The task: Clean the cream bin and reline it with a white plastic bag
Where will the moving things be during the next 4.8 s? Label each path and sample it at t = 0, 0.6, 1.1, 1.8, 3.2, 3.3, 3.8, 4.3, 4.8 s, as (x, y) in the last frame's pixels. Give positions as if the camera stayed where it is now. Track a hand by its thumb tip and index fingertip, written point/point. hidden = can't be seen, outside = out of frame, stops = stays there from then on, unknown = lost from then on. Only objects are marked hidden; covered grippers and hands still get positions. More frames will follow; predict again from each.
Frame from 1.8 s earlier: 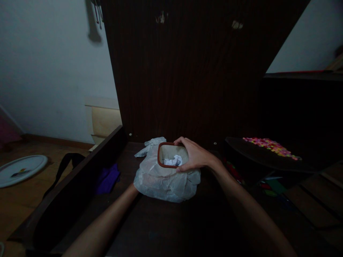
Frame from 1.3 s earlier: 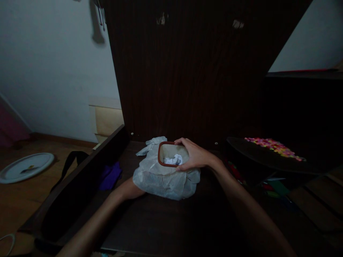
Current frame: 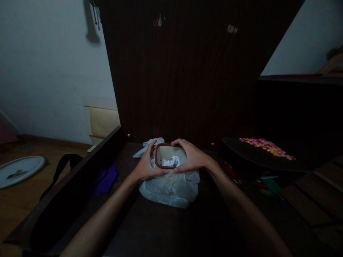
brown plastic bin rim ring: (171, 156) (172, 154) (171, 151) (181, 140) (222, 178) stops
white plastic bin liner with paper waste: (169, 181) (169, 181) (169, 181) (169, 181) (169, 181) (169, 181) (178, 179) (186, 169) (189, 166)
left hand: (168, 172)/(157, 140) (169, 174)/(159, 141) (168, 173)/(157, 142) (168, 173)/(159, 146) (148, 164)/(150, 152) (144, 166)/(146, 161) (146, 189)/(149, 180) (141, 171)/(146, 165) (151, 175)/(135, 149)
right hand: (174, 172)/(171, 148) (176, 169)/(173, 148) (176, 164)/(174, 146) (183, 156)/(184, 135) (208, 184)/(204, 171) (205, 184)/(202, 181) (194, 194)/(193, 188) (198, 179)/(202, 161) (199, 172)/(205, 153)

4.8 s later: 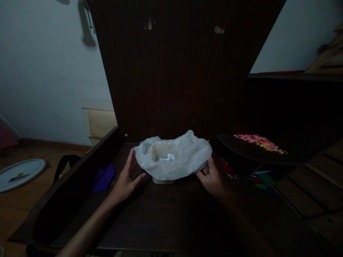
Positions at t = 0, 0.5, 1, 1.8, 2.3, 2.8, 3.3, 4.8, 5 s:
white plastic bin liner with paper waste: (171, 157) (165, 149) (167, 140) (169, 135) (172, 136) (175, 137) (176, 135) (187, 130) (188, 129)
left hand: (146, 172)/(131, 148) (150, 159)/(128, 131) (152, 145)/(125, 115) (170, 122)/(152, 106) (158, 121)/(157, 116) (163, 133)/(162, 135) (159, 116)/(159, 118) (189, 150)/(182, 118) (180, 142)/(181, 117)
right hand: (192, 168)/(198, 149) (189, 158)/(194, 139) (184, 152)/(199, 127) (163, 149)/(175, 114) (179, 125)/(177, 118) unknown

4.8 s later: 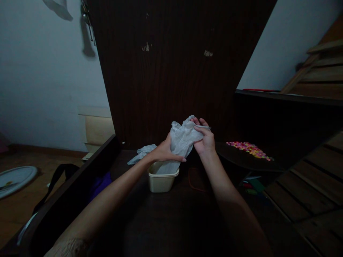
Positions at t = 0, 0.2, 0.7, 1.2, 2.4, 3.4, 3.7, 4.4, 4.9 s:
white plastic bin liner with paper waste: (181, 142) (182, 140) (178, 150) (169, 157) (170, 151) (174, 157) (175, 158) (181, 166) (181, 175)
left hand: (183, 160)/(177, 129) (176, 152)/(176, 128) (175, 151)/(173, 135) (176, 149)/(174, 137) (174, 150)/(173, 152) (173, 153)/(173, 156) (174, 164)/(176, 158) (172, 155)/(173, 159) (166, 158)/(168, 147)
right hand: (195, 127)/(202, 120) (205, 128)/(212, 122) (202, 136)/(204, 135) (178, 155)/(165, 134) (179, 140)/(175, 142) (175, 151)/(166, 143) (177, 151)/(170, 149) (175, 156)/(170, 147) (172, 157)/(168, 148)

